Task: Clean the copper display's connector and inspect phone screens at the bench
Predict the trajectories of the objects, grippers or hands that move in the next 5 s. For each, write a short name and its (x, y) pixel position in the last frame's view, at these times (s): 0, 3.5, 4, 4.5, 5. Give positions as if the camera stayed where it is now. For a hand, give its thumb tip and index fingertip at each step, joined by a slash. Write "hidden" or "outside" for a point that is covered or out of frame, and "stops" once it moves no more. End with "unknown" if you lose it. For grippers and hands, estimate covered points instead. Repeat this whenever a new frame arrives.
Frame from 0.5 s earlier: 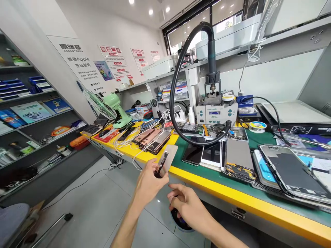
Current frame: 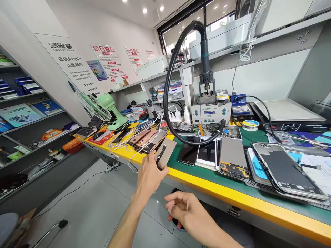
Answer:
gray-backed phone screen with black flex cable: (164, 154) (160, 161) stops
smudged black phone screen with gray back: (155, 141) (155, 141) (156, 152) (131, 172) (131, 176)
right hand: (167, 207)/(164, 201) (155, 138)/(157, 139) (154, 161)/(156, 167) (152, 192)/(150, 201) (160, 192)/(165, 204)

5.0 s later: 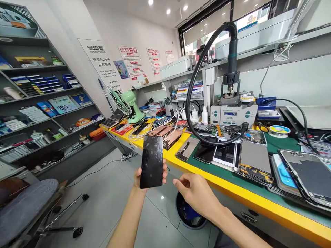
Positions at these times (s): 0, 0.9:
right hand: (177, 180)/(181, 191) (185, 168)/(183, 168)

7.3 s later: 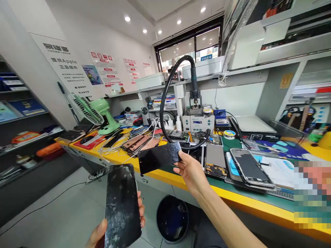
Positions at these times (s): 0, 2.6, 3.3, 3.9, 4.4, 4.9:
gray-backed phone screen with black flex cable: (159, 158) (163, 151) (162, 156) stops
smudged black phone screen with gray back: (123, 205) (155, 157) hidden hidden hidden hidden
left hand: (104, 213)/(131, 194) (163, 160)/(160, 156) (162, 172)/(152, 163) (158, 173)/(156, 164) (148, 153)/(146, 150) (152, 154)/(150, 151)
right hand: (179, 151)/(176, 153) (163, 163)/(156, 160) (162, 169)/(162, 166) (160, 172)/(162, 169) (160, 177)/(158, 175) (159, 181)/(157, 180)

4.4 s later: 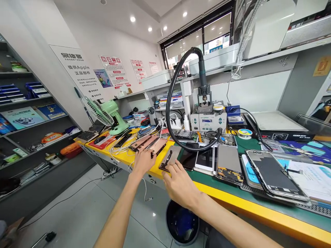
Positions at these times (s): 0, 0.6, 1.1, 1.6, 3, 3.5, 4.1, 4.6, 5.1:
copper-backed display with green circuit board: (159, 146) (159, 146) (158, 145) hidden (153, 183) (133, 214) (153, 190) (174, 194) (180, 194)
right hand: (167, 180)/(165, 177) (167, 184)/(164, 183) (168, 183)/(166, 184) (169, 183)/(163, 183) (162, 184)/(165, 188) (142, 207)/(150, 208) (153, 198)/(152, 203) (174, 192)/(173, 200) (180, 192)/(174, 199)

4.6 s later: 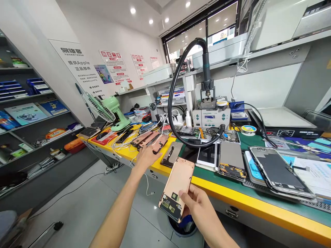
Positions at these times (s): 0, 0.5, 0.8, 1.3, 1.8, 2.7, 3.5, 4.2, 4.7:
copper-backed display with green circuit board: (177, 188) (181, 189) (182, 190) (182, 194) (184, 192) (182, 184) (185, 184) (187, 200) hidden
copper-backed display with black flex cable: (159, 143) (159, 143) (155, 140) (145, 141) (146, 151) (164, 175) (179, 183) (180, 190) (179, 192)
left hand: (159, 151)/(155, 148) (157, 148)/(154, 146) (152, 146)/(151, 146) (136, 150)/(147, 150) (135, 163)/(151, 158) (163, 191)/(161, 174) (176, 200)/(166, 182) (171, 190)/(171, 199) (173, 196)/(173, 196)
right hand: (176, 187)/(175, 194) (182, 186)/(176, 193) (183, 187)/(177, 193) (182, 191)/(176, 197) (185, 193)/(179, 196) (182, 187)/(180, 192) (185, 204)/(178, 188) (184, 194)/(180, 197) (183, 195)/(183, 199)

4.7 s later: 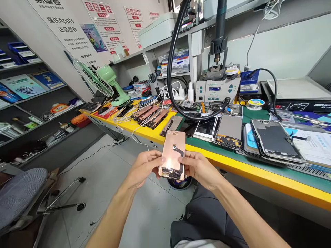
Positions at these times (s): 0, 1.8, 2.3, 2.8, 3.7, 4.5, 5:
copper-backed display with black flex cable: (173, 155) (183, 153) (185, 157) (187, 159) (191, 159) (191, 163) (188, 162)
black phone screen with copper back: (148, 114) (148, 114) (148, 114) (148, 114) (153, 109) (139, 119) (150, 133)
left hand: (168, 158)/(168, 159) (157, 128)/(156, 129) (156, 122)/(154, 119) (155, 123)/(153, 120) (149, 114)/(146, 112) (134, 130)/(139, 123) (141, 140)/(151, 135)
right hand: (177, 157)/(177, 161) (186, 154)/(186, 159) (188, 156)/(191, 166) (191, 158)/(191, 166) (195, 157)/(196, 166) (196, 161)/(189, 167) (194, 160)/(189, 166)

